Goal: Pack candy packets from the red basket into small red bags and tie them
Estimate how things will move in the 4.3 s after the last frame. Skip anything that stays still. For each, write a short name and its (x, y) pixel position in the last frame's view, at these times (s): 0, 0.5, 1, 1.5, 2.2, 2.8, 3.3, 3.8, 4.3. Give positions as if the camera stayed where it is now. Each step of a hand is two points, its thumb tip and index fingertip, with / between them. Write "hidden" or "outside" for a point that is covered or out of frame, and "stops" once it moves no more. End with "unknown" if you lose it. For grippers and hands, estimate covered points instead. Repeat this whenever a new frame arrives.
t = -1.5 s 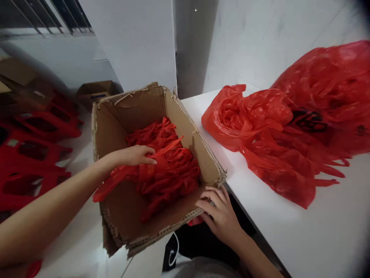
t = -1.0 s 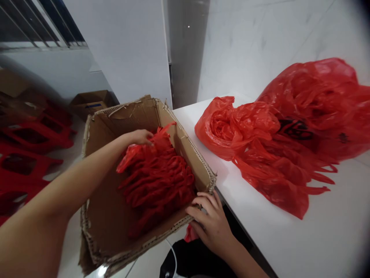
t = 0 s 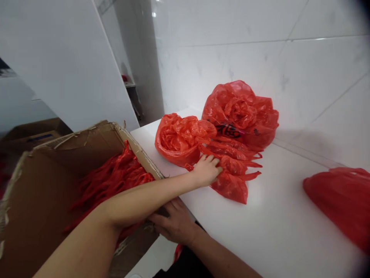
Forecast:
small red plastic bag: (230, 187) (136, 161) (119, 169) hidden hidden hidden hidden hidden hidden
small red plastic bag: (233, 165) (233, 165) (233, 165) (233, 165) (206, 185) (124, 178) hidden hidden hidden
small red plastic bag: (231, 151) (231, 151) (231, 151) (231, 151) (231, 151) (231, 151) (231, 151) (239, 157) (148, 155)
left hand: (220, 179)/(222, 170) (134, 159)/(140, 154) (116, 155)/(114, 155) (213, 173)/(222, 169) (192, 159)/(187, 165) (123, 171)/(120, 172) (185, 142)/(187, 139) (231, 153)/(232, 151) (143, 143)/(142, 139)

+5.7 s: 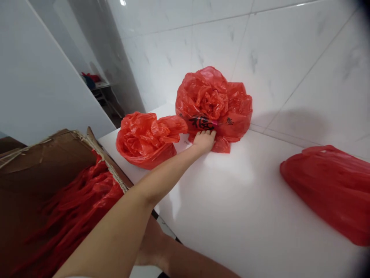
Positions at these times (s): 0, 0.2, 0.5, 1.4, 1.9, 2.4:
small red plastic bag: (217, 144) (217, 147) (212, 163) (98, 203) (102, 198) (103, 192)
left hand: (216, 142)/(215, 136) (213, 145)/(212, 139) (201, 152)/(201, 150) (121, 213)/(121, 208) (114, 209)/(114, 205) (115, 192)/(116, 187)

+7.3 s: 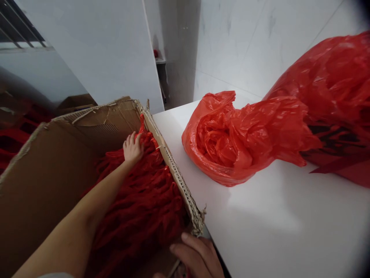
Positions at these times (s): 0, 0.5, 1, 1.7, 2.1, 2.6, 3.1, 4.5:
left hand: (141, 143)/(137, 133) (150, 142)/(146, 136) unknown

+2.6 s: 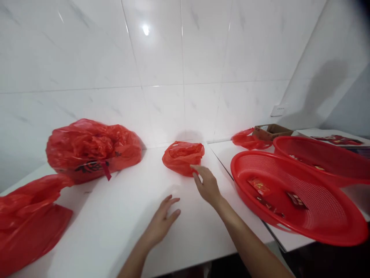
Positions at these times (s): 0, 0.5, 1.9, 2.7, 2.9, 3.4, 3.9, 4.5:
small red bag stuffed with bags: (183, 158) (182, 168) (184, 171) (162, 151) (162, 151) (162, 151) (162, 151) (164, 150)
thin red plastic bag with handles: hidden hidden (188, 154) (188, 161) (188, 165) (194, 182) (202, 188) (195, 184)
left hand: (174, 208)/(175, 198) (161, 190)/(152, 180) (181, 179)/(174, 165) (176, 174)/(176, 171) (175, 176)/(177, 174) (178, 181)/(178, 177) (195, 187)/(195, 184) (167, 155)/(170, 152)
right hand: (196, 179)/(190, 171) (177, 173)/(173, 171) (198, 154)/(198, 149) (210, 157)/(211, 152) (209, 162)/(210, 159) (212, 169)/(211, 171) (208, 172)/(206, 174) (206, 173)/(205, 175)

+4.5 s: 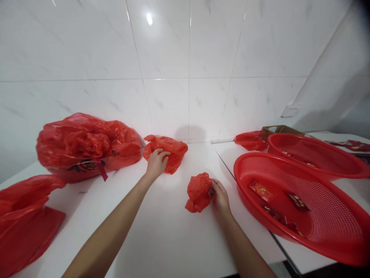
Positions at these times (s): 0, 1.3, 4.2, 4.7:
thin red plastic bag with handles: (199, 192) (175, 210) hidden (201, 247)
bunch of dark red candy packets: (282, 219) (282, 219) (220, 198) (202, 205)
left hand: (170, 158)/(173, 154) (139, 213)/(135, 212) unknown
right hand: (212, 181)/(210, 182) (203, 188)/(202, 194) (227, 210)/(211, 191) (202, 213)/(193, 200)

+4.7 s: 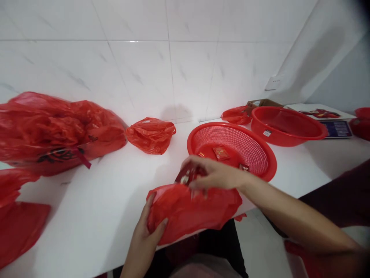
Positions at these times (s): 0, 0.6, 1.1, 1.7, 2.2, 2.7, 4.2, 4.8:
thin red plastic bag with handles: (192, 210) (181, 209) (186, 206) (184, 209) (185, 209) (186, 211) (184, 213) (169, 213)
bunch of dark red candy packets: (190, 176) (180, 193) (185, 192) stops
dark red square candy packet: (245, 168) (245, 168) (242, 170) (236, 156) hidden hidden (175, 215) hidden
red and gold candy packet: (221, 154) (221, 154) (221, 154) (221, 154) (201, 154) hidden hidden (168, 212)
left hand: (163, 214)/(153, 193) (154, 220)/(138, 194) (159, 224)/(156, 200) (155, 227)/(150, 202) (155, 226)/(151, 202) (153, 225)/(148, 201) (148, 222)/(126, 199) (119, 227)/(122, 227)
right hand: (189, 182)/(181, 173) (191, 202)/(175, 185) (240, 172)/(241, 170) (236, 159)/(232, 156) (199, 161)/(195, 150) (202, 154)/(198, 154) (209, 158)/(205, 153) (197, 218)/(184, 202)

